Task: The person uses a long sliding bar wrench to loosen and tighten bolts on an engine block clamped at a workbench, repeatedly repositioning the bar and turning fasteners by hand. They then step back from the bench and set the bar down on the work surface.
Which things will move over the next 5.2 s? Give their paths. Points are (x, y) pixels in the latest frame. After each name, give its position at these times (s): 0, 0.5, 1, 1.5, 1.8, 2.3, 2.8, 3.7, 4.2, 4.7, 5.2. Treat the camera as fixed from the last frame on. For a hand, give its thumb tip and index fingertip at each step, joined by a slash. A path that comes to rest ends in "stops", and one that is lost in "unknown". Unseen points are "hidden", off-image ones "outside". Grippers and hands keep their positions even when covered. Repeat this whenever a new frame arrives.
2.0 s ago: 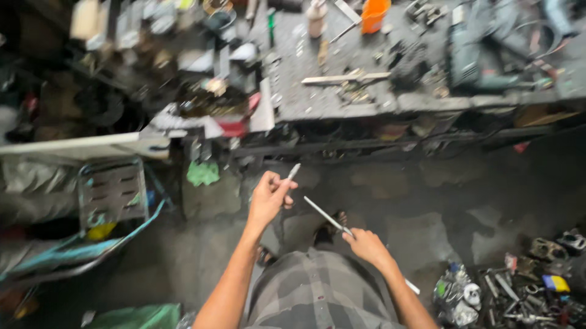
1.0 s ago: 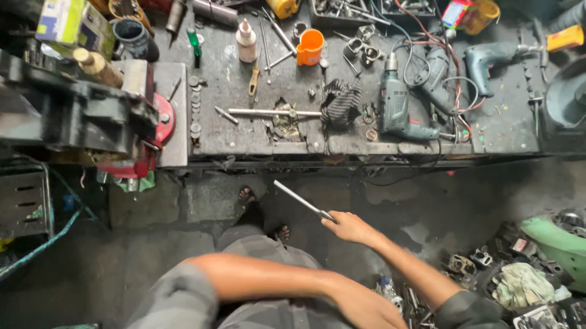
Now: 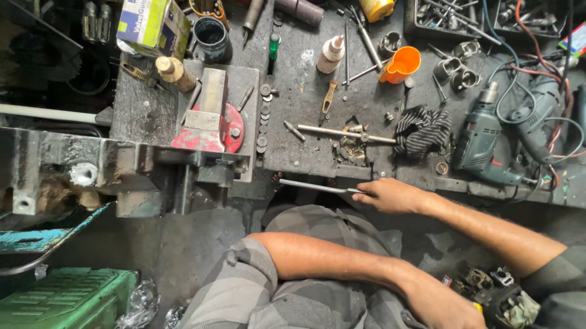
long steel bar tap wrench: (357, 192) (367, 184) (372, 180) (365, 183) (365, 182) (358, 178) (351, 176) (391, 131) (381, 141) (375, 140) (377, 148)
dark steel threading tap: (245, 98) (245, 98) (245, 98) (245, 98) (245, 98) (245, 98) (245, 98) (246, 88) (297, 113) (357, 142) hidden
right hand: (355, 198)/(363, 196) (366, 190)/(369, 186) (370, 187)/(375, 184) (365, 190)/(367, 184) (365, 190)/(366, 184) (360, 187)/(362, 179) (353, 184)/(356, 177) (392, 141)/(387, 145) (382, 158)/(379, 145) (378, 154)/(371, 143) (377, 164)/(366, 149)

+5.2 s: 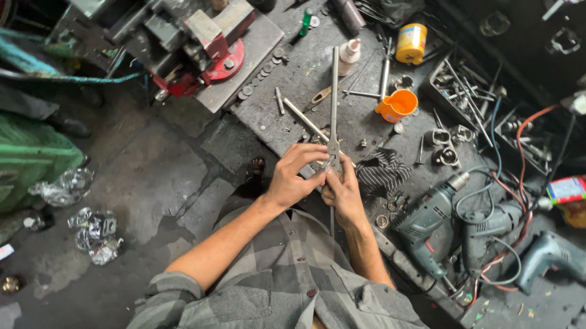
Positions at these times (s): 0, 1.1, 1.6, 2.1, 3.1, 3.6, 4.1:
long steel bar tap wrench: (334, 154) (219, 174) (25, 25) outside outside (186, 48) outside
dark steel threading tap: hidden (233, 178) (50, 37) outside outside (186, 50) outside
left hand: (324, 171)/(323, 157) (211, 172)/(223, 164) (45, 28)/(60, 10) outside outside outside outside
right hand: (328, 171)/(329, 155) (238, 180)/(237, 173) (182, 157)/(193, 143) (268, 142)/(271, 138) (341, 51)/(334, 39) (168, 236)/(154, 221) outside

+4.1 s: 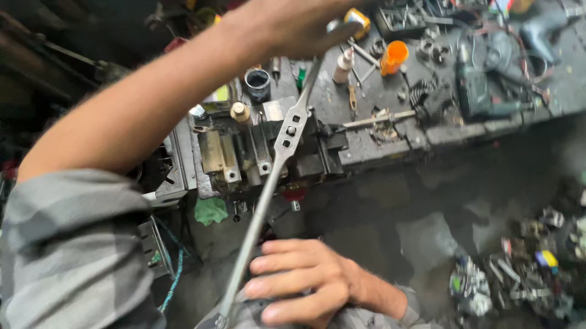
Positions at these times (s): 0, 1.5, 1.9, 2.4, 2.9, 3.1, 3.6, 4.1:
long steel bar tap wrench: (291, 131) (286, 123) (285, 119) (291, 120) (290, 111) (292, 117) (292, 120) (290, 122)
dark steel threading tap: (291, 131) (287, 123) (285, 119) (291, 120) (291, 111) (293, 117) (293, 120) (291, 122)
left hand: (367, 39)/(367, 19) (284, 56)/(279, 42) (210, 162)/(168, 142) (99, 59)/(115, 64) (319, 248)/(332, 190) (269, 212)/(236, 142) outside (329, 303)/(317, 239)
right hand: (296, 305)/(280, 302) (351, 266)/(341, 268) (394, 120)/(402, 100) (506, 265)/(474, 248) outside (321, 25)/(315, 1) outside/(133, 324) outside

